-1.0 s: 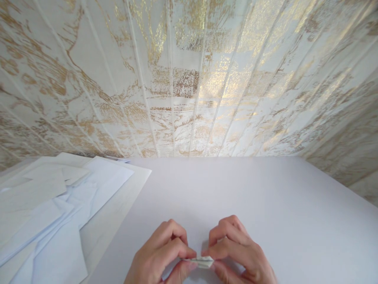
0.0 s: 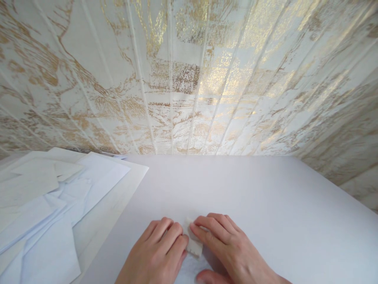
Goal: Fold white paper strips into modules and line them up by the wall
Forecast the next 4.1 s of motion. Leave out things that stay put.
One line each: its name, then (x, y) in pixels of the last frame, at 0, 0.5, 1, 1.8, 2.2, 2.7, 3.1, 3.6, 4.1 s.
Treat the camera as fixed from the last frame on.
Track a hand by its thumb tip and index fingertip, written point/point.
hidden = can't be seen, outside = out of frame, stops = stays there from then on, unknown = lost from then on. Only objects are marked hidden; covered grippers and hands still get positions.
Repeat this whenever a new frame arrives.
small folded white paper with writing: (193, 241) (194, 244) (193, 245) (191, 249) (191, 255) (192, 259) (194, 254) (192, 258) (198, 261)
left hand: (179, 245)/(185, 251) (177, 247)/(186, 246) (177, 246)/(184, 250) (171, 245)/(174, 254) (171, 249)/(175, 261) (173, 250)/(191, 245) (173, 249)/(192, 240) (178, 249)/(195, 243) unknown
right hand: (195, 272)/(189, 236) (182, 273)/(181, 219) (184, 283)/(181, 224) (201, 245)/(204, 249) (201, 241)/(207, 249) (204, 239)/(204, 243) (194, 244)/(194, 236) (218, 242)/(205, 236) (198, 265)/(199, 263)

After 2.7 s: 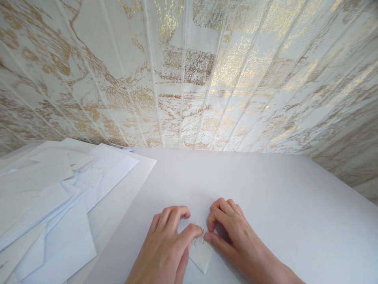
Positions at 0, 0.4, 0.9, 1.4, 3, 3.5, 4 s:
small folded white paper with writing: (200, 249) (202, 245) (200, 248) (208, 251) (194, 245) (197, 246) (193, 246)
right hand: (211, 231)/(212, 235) (201, 235)/(202, 228) (226, 235)/(213, 228) (207, 255)/(209, 254) (199, 243)/(208, 249) (209, 240)/(201, 239) (197, 250)/(196, 247)

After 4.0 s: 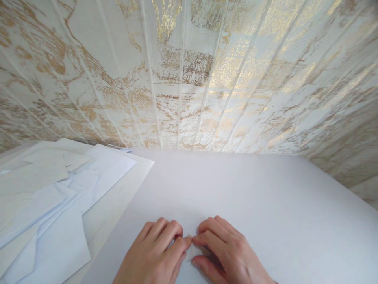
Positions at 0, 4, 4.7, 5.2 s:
small folded white paper with writing: (190, 249) (200, 245) (209, 253) (201, 253)
right hand: (194, 253)/(193, 250) (207, 245)/(197, 250) (209, 258)/(196, 246) (203, 241)/(195, 243)

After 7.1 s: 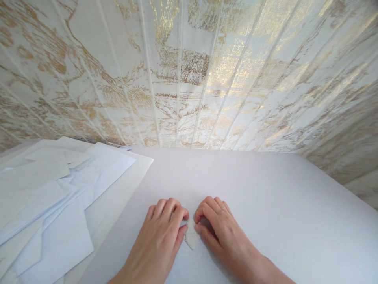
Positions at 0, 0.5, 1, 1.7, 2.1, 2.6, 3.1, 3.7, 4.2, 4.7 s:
left hand: (181, 223)/(187, 225) (188, 229)/(188, 234) (185, 233)/(188, 247) (178, 241)/(182, 250) (183, 232)/(184, 241) (183, 231)/(186, 230) (184, 232)/(188, 229) (177, 240)/(188, 237) (180, 239)/(188, 238) (185, 236)/(185, 242)
right hand: (201, 224)/(198, 228) (195, 240)/(196, 232) (206, 235)/(198, 249) (200, 239)/(197, 248) (196, 233)/(199, 238) (200, 230)/(195, 225) (197, 229)/(192, 228) (199, 246)/(193, 237) (198, 236)/(196, 241) (198, 234)/(196, 241)

